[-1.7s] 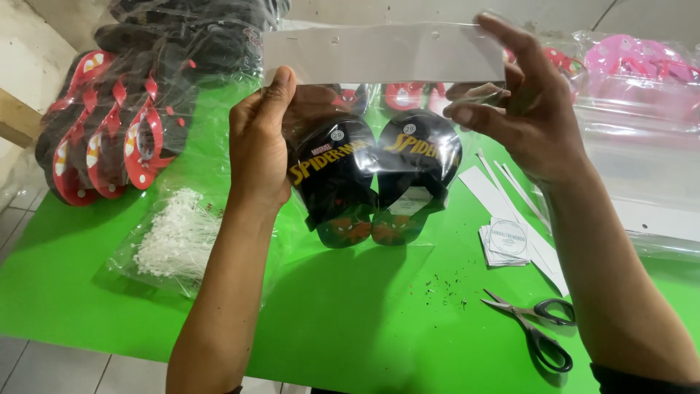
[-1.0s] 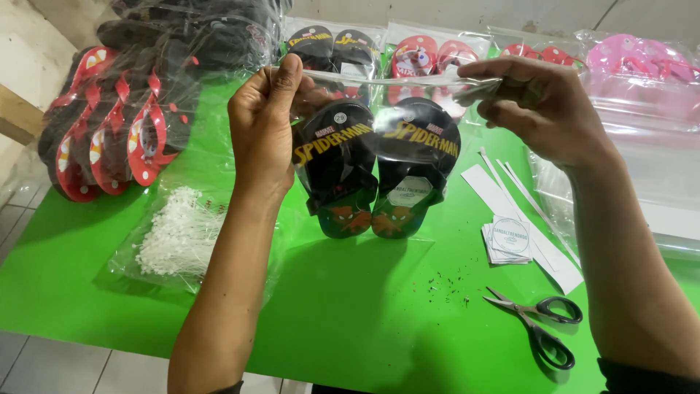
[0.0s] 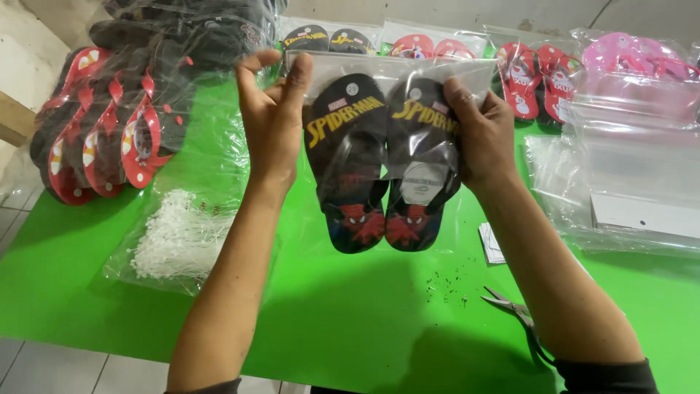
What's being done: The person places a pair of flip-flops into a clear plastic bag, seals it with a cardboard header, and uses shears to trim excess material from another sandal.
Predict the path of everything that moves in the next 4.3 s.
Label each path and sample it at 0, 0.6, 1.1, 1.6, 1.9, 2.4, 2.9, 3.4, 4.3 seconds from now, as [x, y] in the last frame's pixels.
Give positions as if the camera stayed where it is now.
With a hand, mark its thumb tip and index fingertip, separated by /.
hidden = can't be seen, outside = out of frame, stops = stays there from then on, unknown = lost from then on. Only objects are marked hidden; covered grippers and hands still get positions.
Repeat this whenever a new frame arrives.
bagged pair of black Spider-Man flip-flops: [385, 156] [539, 199] [540, 86] [350, 48] [343, 58] [332, 54] [332, 46] [336, 55] [336, 55]
red snowman flip-flop with protruding toe plug: [156, 123] [156, 123] [156, 123] [156, 123] [156, 123] [156, 123] [156, 123] [156, 123] [143, 116]
left hand: [305, 67]/[284, 68] [475, 135]/[488, 135] [387, 220]/[391, 213] [395, 242]/[394, 232] [400, 248]/[396, 238] [400, 247]/[396, 238] [400, 246]/[396, 237] [225, 174]/[233, 181] [142, 135]/[120, 141]
right hand: [452, 86]/[445, 97] [618, 158]/[583, 156] [613, 39]/[573, 40] outside/[369, 8] [366, 2]/[368, 21] [333, 103]/[322, 41] [333, 113]/[314, 83] [413, 203]/[400, 166] [481, 252]/[474, 237]

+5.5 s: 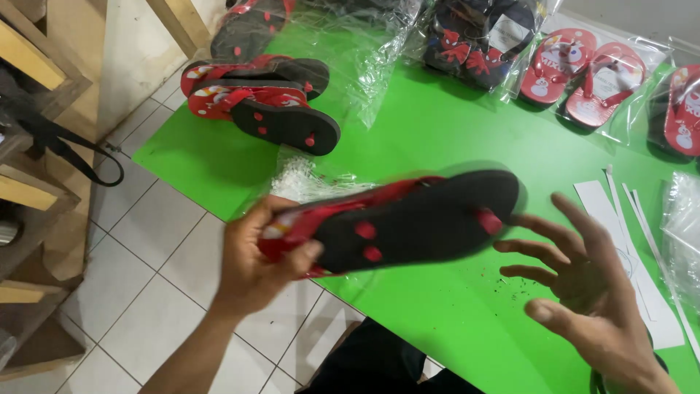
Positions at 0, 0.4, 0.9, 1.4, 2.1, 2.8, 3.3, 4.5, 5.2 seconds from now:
red snowman flip-flop with protruding toe plug: [416, 222] [542, 310] [565, 296] [570, 289] [568, 287] [566, 286] [567, 285] [572, 280] [577, 278]
red snowman flip-flop: [345, 219] [456, 285] [486, 263] [498, 251] [495, 251] [495, 250] [496, 249] [505, 243] [511, 243]
nested pair of red and black flip-flops: [265, 114] [265, 114] [268, 115] [279, 113] [282, 107] [267, 76] [253, 71] [260, 68] [276, 52]
nested pair of red and black flip-flops: [255, 74] [255, 74] [255, 74] [255, 74] [255, 74] [251, 59] [234, 59] [249, 51] [247, 40]
left hand: [310, 248]/[294, 222] [351, 220]/[361, 194] [245, 118]/[195, 53] [270, 126]/[231, 69] [281, 115]/[264, 94] [256, 92]/[237, 63] [233, 83]/[220, 57] [262, 65]/[252, 52] [269, 68]/[218, 64]
right hand: [529, 307]/[545, 203] [581, 304]/[563, 269] [605, 290]/[589, 258] [607, 283]/[596, 253] [605, 284]/[595, 253] [605, 281]/[591, 252] [607, 280]/[593, 251] [617, 277]/[604, 250] [624, 273]/[609, 247]

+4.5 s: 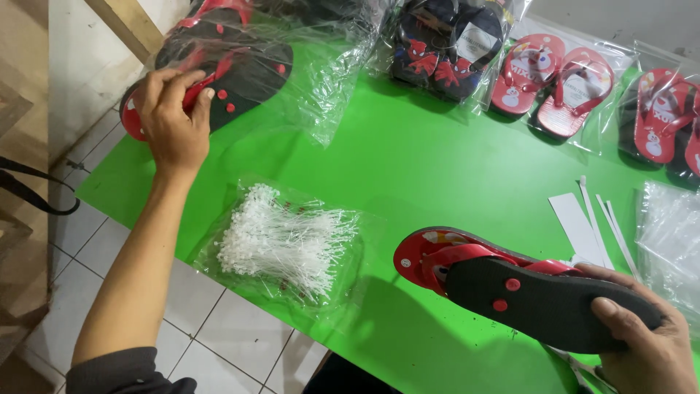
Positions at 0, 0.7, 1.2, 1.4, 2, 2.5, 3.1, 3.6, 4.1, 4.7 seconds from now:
red snowman flip-flop with protruding toe plug: [552, 304] [557, 301] [566, 292] [564, 281] [656, 240] [688, 232] [672, 238] [649, 237] [544, 230] [518, 239]
red snowman flip-flop: [483, 263] [490, 262] [496, 248] [491, 235] [493, 155] [456, 160] stops
nested pair of red and black flip-flops: [213, 90] [233, 70] [252, 66] stops
nested pair of red and black flip-flops: [197, 74] [196, 61] [219, 62] [237, 75] stops
left hand: [213, 89]/[200, 76] [223, 90]/[165, 88] [230, 115]/[185, 89] [335, 175]/[313, 146] [461, 142]/[453, 133] [451, 140]/[452, 125] [529, 378]/[563, 334] [511, 332]/[524, 289] [547, 251]/[523, 198] [525, 270]/[525, 199]
right hand: [597, 305]/[582, 272] [603, 300]/[588, 269] [615, 297]/[599, 266] [620, 289]/[602, 257] outside outside outside outside [579, 291]/[609, 279] [575, 287]/[619, 252]

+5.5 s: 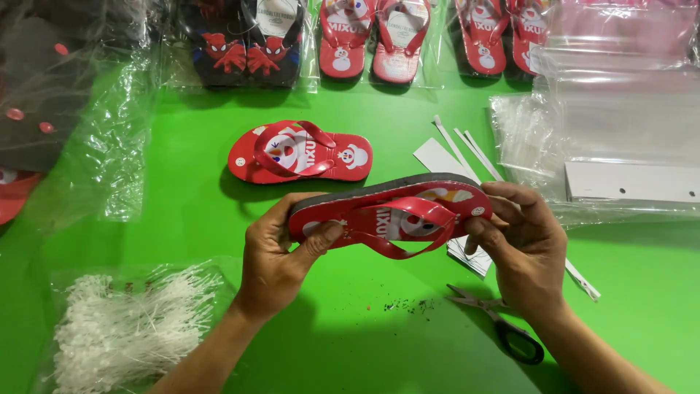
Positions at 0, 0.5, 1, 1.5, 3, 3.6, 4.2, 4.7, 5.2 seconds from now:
red snowman flip-flop with protruding toe plug: [390, 213] [389, 215] [369, 211] [366, 210] [332, 191] [300, 190] [303, 195] [308, 198] [313, 201]
black-handled scissors: [495, 313] [495, 313] [495, 313] [500, 305] [434, 218] [433, 248] stops
left hand: [340, 231]/[334, 206] [343, 236]/[334, 211] [325, 237]/[324, 211] [323, 236]/[321, 210] [348, 246]/[339, 225] [343, 244]/[328, 222] [344, 250]/[331, 225] [348, 252]/[339, 227] [352, 254]/[345, 227]
right hand: [476, 228]/[487, 195] [472, 225]/[487, 192] [538, 338]/[524, 305] [538, 338]/[513, 287] [403, 247]/[411, 204] [415, 284]/[425, 235] [421, 261]/[429, 233] stops

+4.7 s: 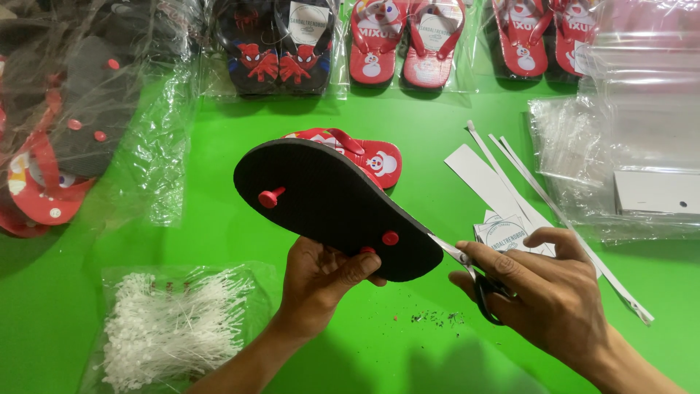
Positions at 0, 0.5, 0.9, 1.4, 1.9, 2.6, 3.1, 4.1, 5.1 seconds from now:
red snowman flip-flop with protruding toe plug: [337, 208] [342, 211] [345, 212] [349, 214] [353, 217] [361, 222] [361, 222] [363, 225] [397, 292]
black-handled scissors: [470, 267] [470, 267] [468, 267] [469, 267] [469, 268] [470, 268] [468, 269] [470, 270] [477, 289]
left hand: [376, 263]/[367, 237] [380, 266]/[374, 237] [384, 268]/[377, 242] [386, 269]/[377, 240] [389, 272]/[383, 241] [396, 278]/[391, 249] [395, 277]/[393, 250] [396, 280]/[396, 258] [368, 278]/[370, 272]
right hand: [454, 273]/[463, 250] [453, 275]/[463, 252] [450, 279]/[463, 253] [452, 275]/[463, 254] [453, 271]/[464, 257] [458, 273]/[465, 257] [456, 281]/[464, 258] [456, 284]/[469, 261] [461, 335]/[434, 280]

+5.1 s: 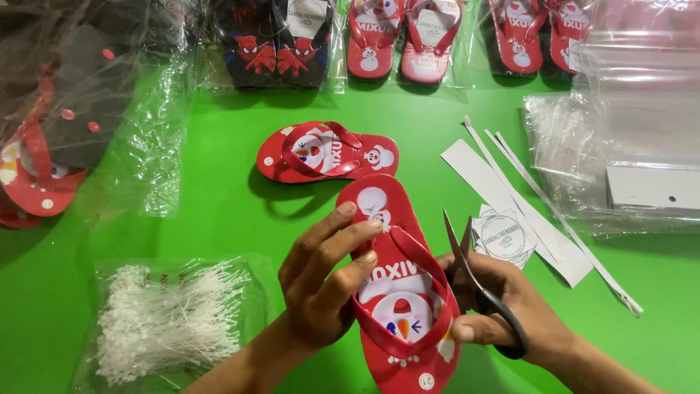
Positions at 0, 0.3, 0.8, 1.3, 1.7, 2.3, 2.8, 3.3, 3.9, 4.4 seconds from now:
red snowman flip-flop with protruding toe plug: [396, 285] [394, 256] [379, 254] [348, 237] [353, 239] [354, 240] [358, 242] [355, 241] [353, 238] [355, 255]
black-handled scissors: [475, 282] [493, 270] [466, 296] [451, 272] [450, 274] [451, 276] [452, 279] [453, 282] [458, 274] [458, 274]
left hand: [368, 269]/[370, 263] [358, 247]/[342, 220] [424, 296]/[383, 233] [386, 261]/[369, 236] [391, 265]/[374, 242] [388, 264]/[370, 241] [391, 267]/[379, 245] [389, 269]/[373, 241] [382, 270]/[362, 232] [361, 285]/[359, 255]
right hand: [459, 326]/[432, 274] [459, 304]/[443, 257] [430, 306]/[442, 270] [432, 300]/[442, 256] [432, 296]/[438, 259] [436, 286]/[443, 260] [436, 290]/[443, 267] [440, 290]/[444, 272] [440, 294]/[450, 265] [439, 293]/[447, 261]

